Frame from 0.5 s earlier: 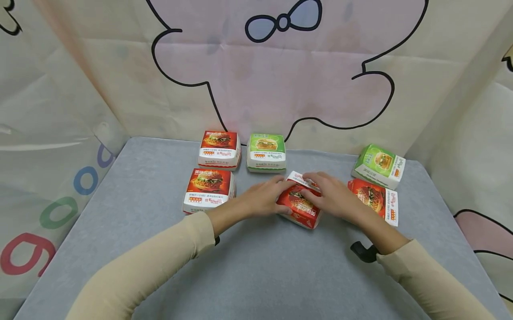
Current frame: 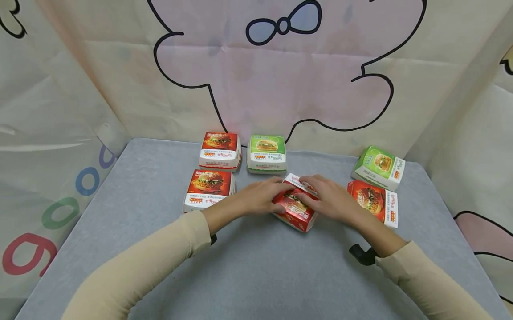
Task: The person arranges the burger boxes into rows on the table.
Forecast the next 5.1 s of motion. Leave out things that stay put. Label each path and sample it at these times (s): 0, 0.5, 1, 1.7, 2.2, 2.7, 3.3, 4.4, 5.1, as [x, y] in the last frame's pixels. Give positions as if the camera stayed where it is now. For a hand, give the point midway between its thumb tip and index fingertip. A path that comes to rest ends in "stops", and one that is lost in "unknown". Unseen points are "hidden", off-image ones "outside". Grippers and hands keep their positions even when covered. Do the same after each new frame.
red burger box: [297, 203] [291, 203] [289, 203] [288, 205] [287, 205] [286, 204] [284, 205] [279, 204] [278, 203]
left hand: [295, 200] [288, 200] [285, 198] [283, 196] [284, 192] [284, 204] [281, 204] [275, 197] [278, 204]
right hand: [302, 189] [297, 190] [295, 188] [293, 190] [293, 190] [293, 191] [290, 193] [288, 201] [285, 202]

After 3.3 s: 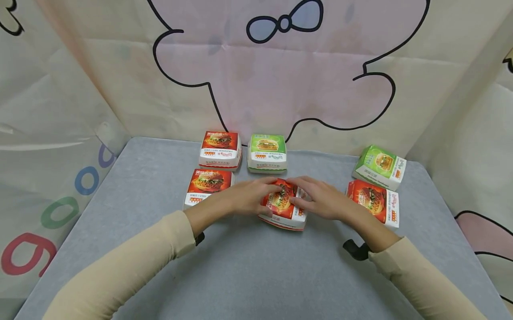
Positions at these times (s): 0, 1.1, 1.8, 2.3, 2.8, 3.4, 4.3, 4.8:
red burger box: [285, 204] [280, 204] [278, 203] [278, 202] [277, 202] [271, 201] [266, 200] [266, 200]
left hand: [281, 204] [276, 197] [278, 204] [277, 204] [276, 204] [270, 202] [262, 198] [263, 198]

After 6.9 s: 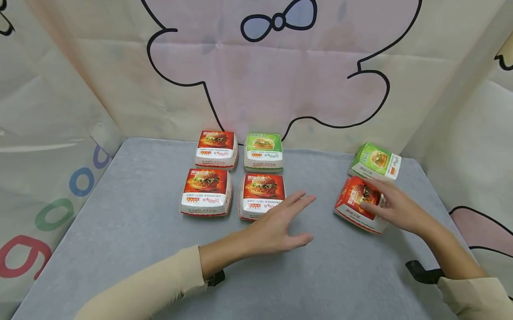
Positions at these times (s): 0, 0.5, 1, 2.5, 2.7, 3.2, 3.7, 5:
red burger box: [362, 204] [350, 206] [342, 206] [332, 204] [332, 205] [329, 204] stops
left hand: [319, 218] [327, 218] [331, 221] [328, 218] [327, 216] [334, 221] [333, 225] [331, 220]
right hand: [367, 194] [355, 193] [348, 194] [343, 191] [343, 191] [341, 191] stops

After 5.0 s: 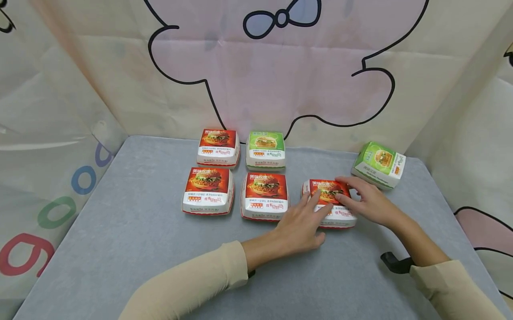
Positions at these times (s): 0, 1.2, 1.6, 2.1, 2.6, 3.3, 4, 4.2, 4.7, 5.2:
green burger box: [379, 165] [379, 165] [379, 165] [379, 164] [376, 165] [368, 166] [352, 165] [347, 164] [338, 163] [333, 161]
left hand: [334, 221] [332, 219] [331, 190] [307, 148] [303, 144] [311, 147] [315, 155] [317, 156] [322, 162] [327, 169]
right hand: [341, 189] [338, 188] [347, 180] [370, 162] [388, 153] [379, 157] [361, 158] [356, 158] [347, 156] [341, 157]

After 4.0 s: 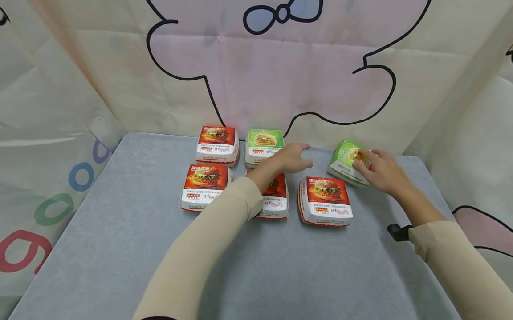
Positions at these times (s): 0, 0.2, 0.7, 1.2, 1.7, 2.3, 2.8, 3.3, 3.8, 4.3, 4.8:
green burger box: [352, 164] [347, 163] [338, 161] [333, 160] [330, 159] [331, 159] [328, 158] [324, 157] stops
left hand: [316, 153] [317, 155] [322, 160] [327, 167] [329, 169] [328, 167] [330, 161] stops
right hand: [361, 156] [356, 156] [347, 155] [341, 155] [340, 151] [346, 150] [341, 152] [339, 151] [339, 151] [338, 153] [337, 156]

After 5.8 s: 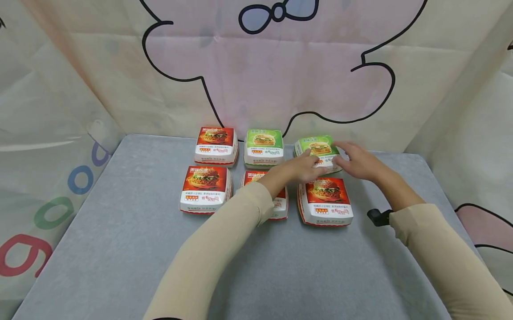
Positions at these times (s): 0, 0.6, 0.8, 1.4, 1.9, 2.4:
left hand: [328, 163] [323, 161] [322, 160] [321, 162] [320, 162] [317, 152]

